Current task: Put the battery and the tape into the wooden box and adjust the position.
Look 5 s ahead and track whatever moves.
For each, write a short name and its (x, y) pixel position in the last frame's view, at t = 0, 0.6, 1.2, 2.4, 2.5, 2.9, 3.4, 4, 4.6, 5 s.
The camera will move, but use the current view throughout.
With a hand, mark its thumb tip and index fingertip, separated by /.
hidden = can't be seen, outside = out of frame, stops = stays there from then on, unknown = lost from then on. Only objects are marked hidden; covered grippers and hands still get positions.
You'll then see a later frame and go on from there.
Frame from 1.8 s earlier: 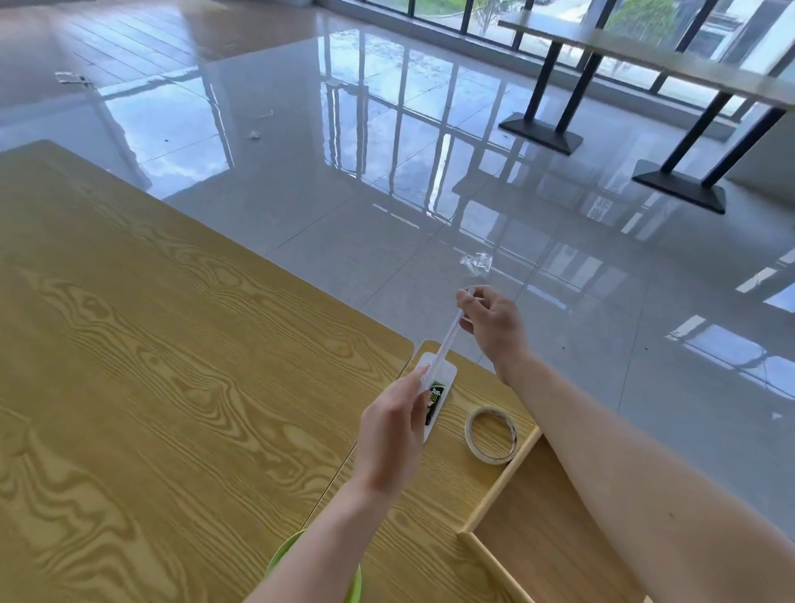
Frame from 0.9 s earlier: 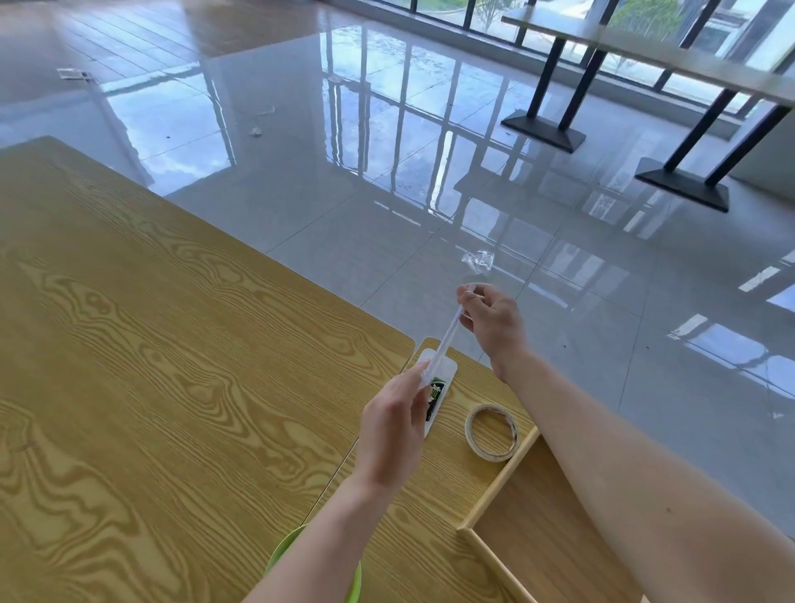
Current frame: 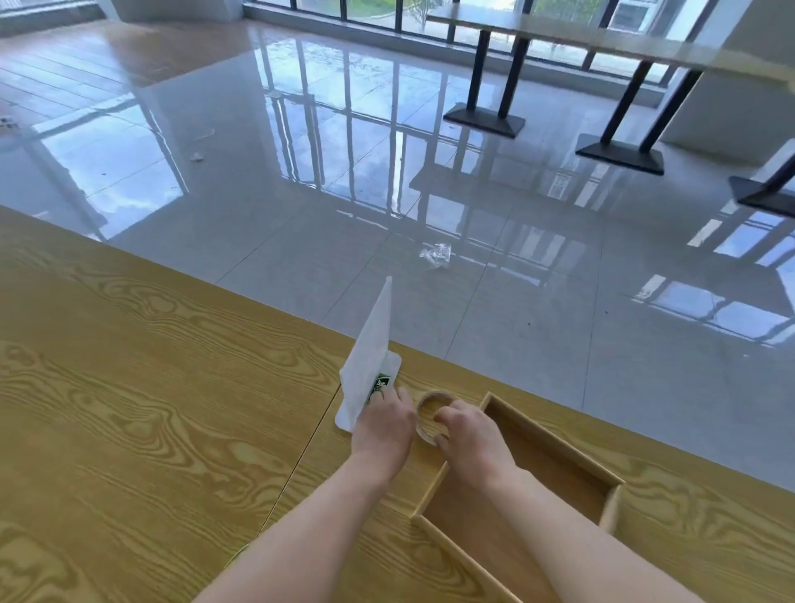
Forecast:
black and green battery: (379, 385) (417, 404) (464, 428) (509, 466) (509, 466) (509, 466) (490, 444) (484, 420) (438, 386) (438, 386)
roll of tape: (436, 418) (442, 405) (525, 442) (568, 488) (568, 488) (568, 488) (528, 460) (518, 441) (468, 398) (468, 398)
left hand: (387, 412)/(397, 405) (392, 390)/(398, 384) (456, 437)/(463, 403) (458, 471)/(456, 443) (450, 471)/(456, 456) (432, 479)/(439, 453) (462, 459)/(456, 453) (454, 436)/(458, 440) (463, 450)/(459, 425) (435, 474)/(431, 444)
right hand: (437, 433)/(436, 421) (447, 419)/(436, 426) (509, 475)/(510, 481) (596, 558)/(605, 525) (597, 559)/(616, 533) (590, 531)/(593, 505) (505, 488)/(508, 461) (505, 469)/(505, 454) (518, 482)/(523, 447) (584, 526)/(606, 503)

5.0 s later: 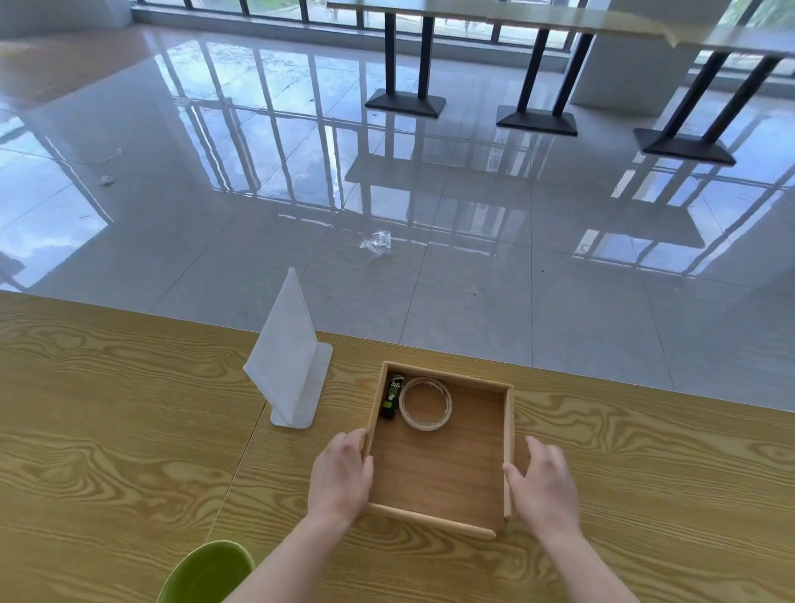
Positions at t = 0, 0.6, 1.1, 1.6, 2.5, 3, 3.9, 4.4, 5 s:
shallow wooden box: (440, 446) (412, 416) (400, 410) (400, 412) (401, 412) (401, 412) (397, 411) stops
left hand: (369, 450)/(364, 423) (343, 420)/(342, 414) (330, 417)/(333, 419) (327, 417)/(328, 426) (329, 417)/(330, 405) (329, 418)/(331, 411) (331, 429)/(329, 410) (385, 450)/(375, 403) (498, 568)/(496, 494)
right hand: (508, 464)/(527, 440) (476, 425)/(480, 418) (463, 418)/(467, 412) (462, 421)/(467, 413) (462, 422)/(467, 414) (461, 422)/(467, 417) (456, 418)/(468, 405) (453, 451)/(467, 419) (545, 589)/(572, 540)

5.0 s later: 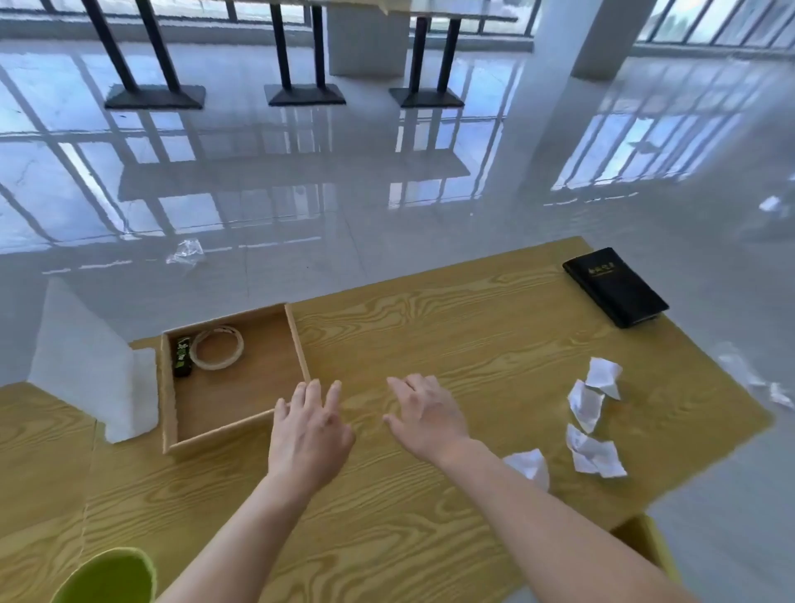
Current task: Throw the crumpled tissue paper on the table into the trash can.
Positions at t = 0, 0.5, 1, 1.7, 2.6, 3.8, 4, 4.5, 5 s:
crumpled white tissue: (528, 470) (528, 470) (528, 470) (531, 475) (536, 455) (672, 583) (630, 577) (580, 576) (563, 566)
crumpled white tissue: (594, 454) (594, 454) (594, 454) (584, 445) (618, 445) (757, 587) (715, 584) (655, 574) (629, 556)
left hand: (350, 419)/(334, 375) (510, 457)/(488, 409) (564, 484)/(543, 458) (542, 453)/(535, 456) (551, 439)/(549, 446) (748, 574)/(739, 583) (689, 564)/(685, 571) (629, 565)/(626, 567) (609, 553)/(608, 552)
right hand: (382, 411)/(391, 375) (526, 427)/(527, 397) (600, 459)/(589, 440) (598, 454)/(594, 459) (649, 463)/(646, 471) outside (756, 602)/outside (683, 586)/(683, 595) (658, 567)/(654, 573)

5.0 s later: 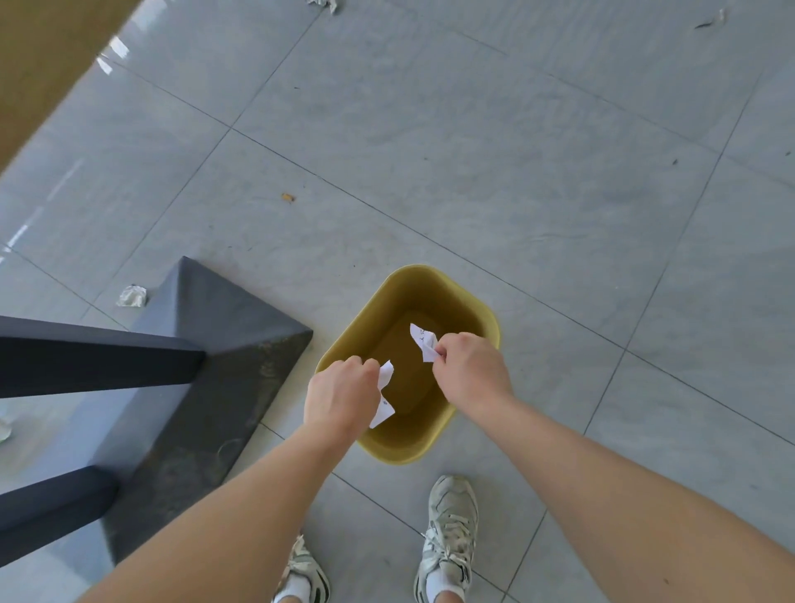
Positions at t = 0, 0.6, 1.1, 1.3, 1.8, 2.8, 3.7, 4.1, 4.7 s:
crumpled white tissue: (383, 394) (406, 385) stops
left hand: (373, 379)/(374, 377) (373, 372)/(374, 369) (369, 386)/(360, 376) (352, 420)/(332, 380) unknown
right hand: (441, 347)/(443, 357) (439, 361)/(435, 349) (446, 365)/(446, 350) (466, 377)/(467, 341) unknown

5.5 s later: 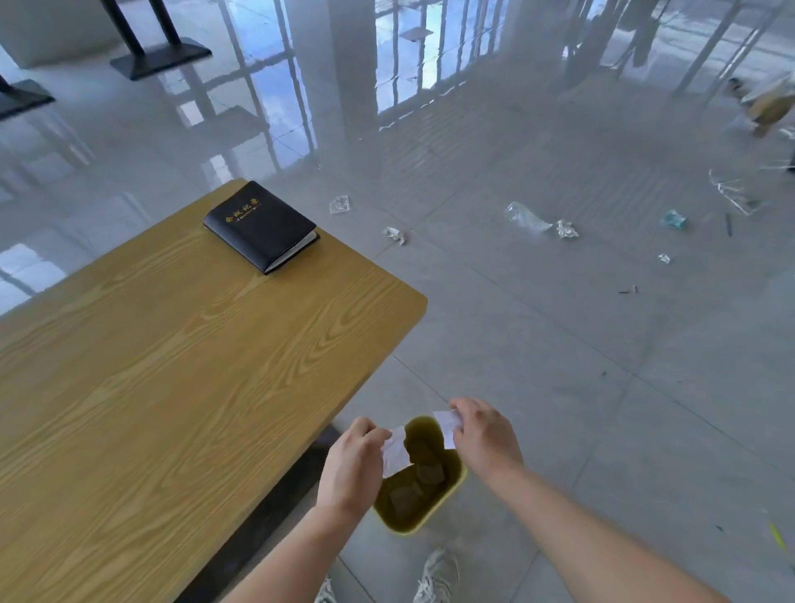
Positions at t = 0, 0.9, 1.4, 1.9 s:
crumpled white tissue: (394, 453) (403, 491) (406, 485) (410, 474)
crumpled white tissue: (447, 428) (444, 476) (437, 466) (433, 457)
left hand: (382, 446)/(390, 432) (404, 490)/(406, 473) (402, 480)/(407, 466) (397, 464)/(402, 451)
right hand: (461, 419)/(453, 407) (458, 473)/(450, 464) (450, 464)/(442, 457) (435, 457)/(439, 443)

